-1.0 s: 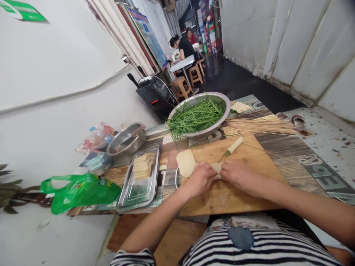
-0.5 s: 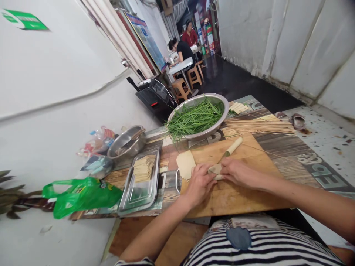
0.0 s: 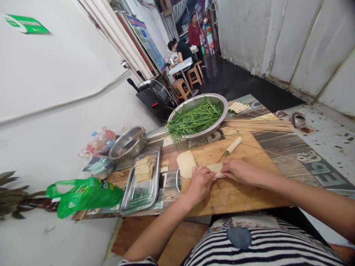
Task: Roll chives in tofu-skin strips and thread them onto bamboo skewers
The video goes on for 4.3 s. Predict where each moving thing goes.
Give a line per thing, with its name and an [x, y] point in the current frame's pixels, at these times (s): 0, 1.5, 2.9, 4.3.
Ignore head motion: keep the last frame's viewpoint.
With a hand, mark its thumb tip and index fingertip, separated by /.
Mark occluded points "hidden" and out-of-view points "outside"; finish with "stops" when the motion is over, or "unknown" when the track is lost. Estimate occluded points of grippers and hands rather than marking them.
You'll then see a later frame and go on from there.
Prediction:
tofu-skin chive roll: [234, 146] [234, 146] [234, 146] [247, 133]
bamboo skewer: [256, 149] [256, 149] hidden [254, 132]
left hand: [216, 177]/[217, 178] [219, 173]/[217, 177] [219, 169]/[218, 166] [220, 169]/[219, 167]
right hand: [223, 173]/[225, 179] [220, 172]/[221, 174] [241, 147]/[240, 146] [262, 133]/[265, 134]

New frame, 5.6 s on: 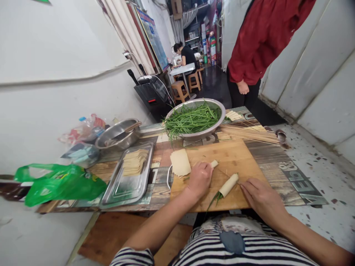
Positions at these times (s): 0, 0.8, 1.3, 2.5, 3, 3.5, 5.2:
tofu-skin chive roll: [229, 185] [228, 184] [222, 180] hidden [233, 151] stops
tofu-skin chive roll: [211, 166] [211, 166] [211, 166] hidden [230, 147] stops
bamboo skewer: [233, 180] [233, 180] [229, 178] hidden [239, 145] [241, 152] [241, 152]
right hand: [244, 187]/[243, 189] [242, 186]/[240, 187] [237, 180]/[233, 183] unknown

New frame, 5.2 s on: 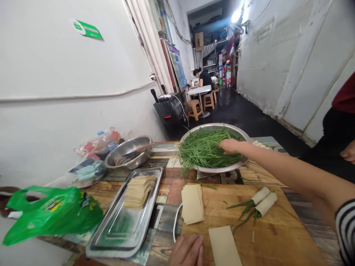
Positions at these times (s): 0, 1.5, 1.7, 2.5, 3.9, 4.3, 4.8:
small bunch of chives: hidden hidden [221, 133] [224, 122] [219, 144] [220, 158] [234, 202]

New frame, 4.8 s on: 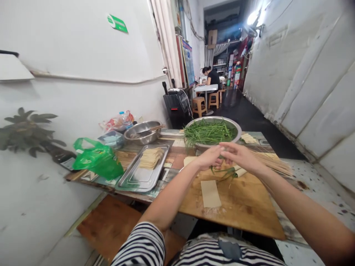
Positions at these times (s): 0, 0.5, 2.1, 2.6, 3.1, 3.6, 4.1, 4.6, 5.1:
tofu-skin strip: [210, 194] [210, 194] [210, 194] [209, 190] [209, 189] [209, 188] stops
small bunch of chives: [220, 160] [207, 180] [212, 194] [212, 197] [213, 195] [212, 195] hidden hidden hidden
left hand: [229, 146]/[230, 151] [218, 170]/[221, 173] [208, 197]/[215, 198] [214, 215]/[213, 201] [210, 204]/[212, 200] [214, 206]/[213, 200] [208, 196]/[211, 192] [211, 200]/[211, 198] [206, 203]/[211, 196]
right hand: [221, 152]/[218, 147] [211, 174]/[209, 176] unknown

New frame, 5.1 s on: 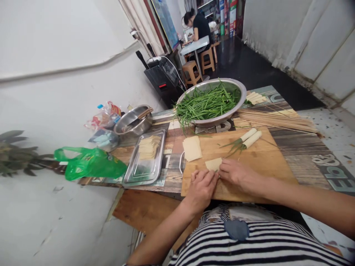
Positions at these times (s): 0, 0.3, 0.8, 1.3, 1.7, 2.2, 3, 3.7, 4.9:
tofu-skin strip: [214, 166] [213, 166] [214, 165] [213, 166] [212, 166] [212, 164] [212, 164] [212, 165] [216, 159]
left hand: [215, 182]/[219, 175] [217, 178]/[219, 176] [217, 175]/[218, 178] [216, 175]/[218, 173] [216, 178]/[217, 173] [215, 174]/[216, 175] [213, 172]/[214, 171] [212, 169]/[214, 165] [216, 164]/[216, 160]
right hand: [219, 177]/[222, 179] [219, 172]/[226, 180] [218, 173]/[221, 179] [220, 173]/[224, 176] [220, 172]/[223, 174] [217, 175]/[218, 177] [217, 173]/[218, 176] [216, 166]/[219, 170] unknown

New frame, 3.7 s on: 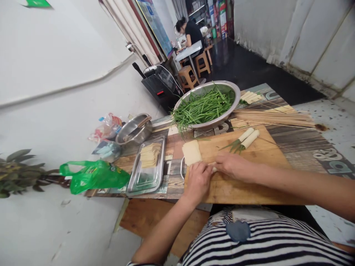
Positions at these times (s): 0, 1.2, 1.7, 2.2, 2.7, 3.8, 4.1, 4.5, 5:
tofu-skin chive roll: [250, 139] [250, 139] [250, 139] [254, 139] [238, 181] [233, 183] [232, 183] [232, 182] [229, 180]
tofu-skin chive roll: [246, 134] [246, 134] [246, 135] [248, 135] [232, 172] [228, 175] [227, 176] [228, 175] [224, 173]
tofu-skin strip: [213, 168] [216, 161] [215, 161] [216, 159] stops
bamboo skewer: [261, 138] [261, 138] [259, 139] [263, 135] [245, 175] [237, 181] [236, 181] [236, 180] [234, 178]
left hand: [213, 172]/[214, 168] [216, 167]/[216, 162] [216, 164]/[215, 163] [216, 162]/[213, 165] stops

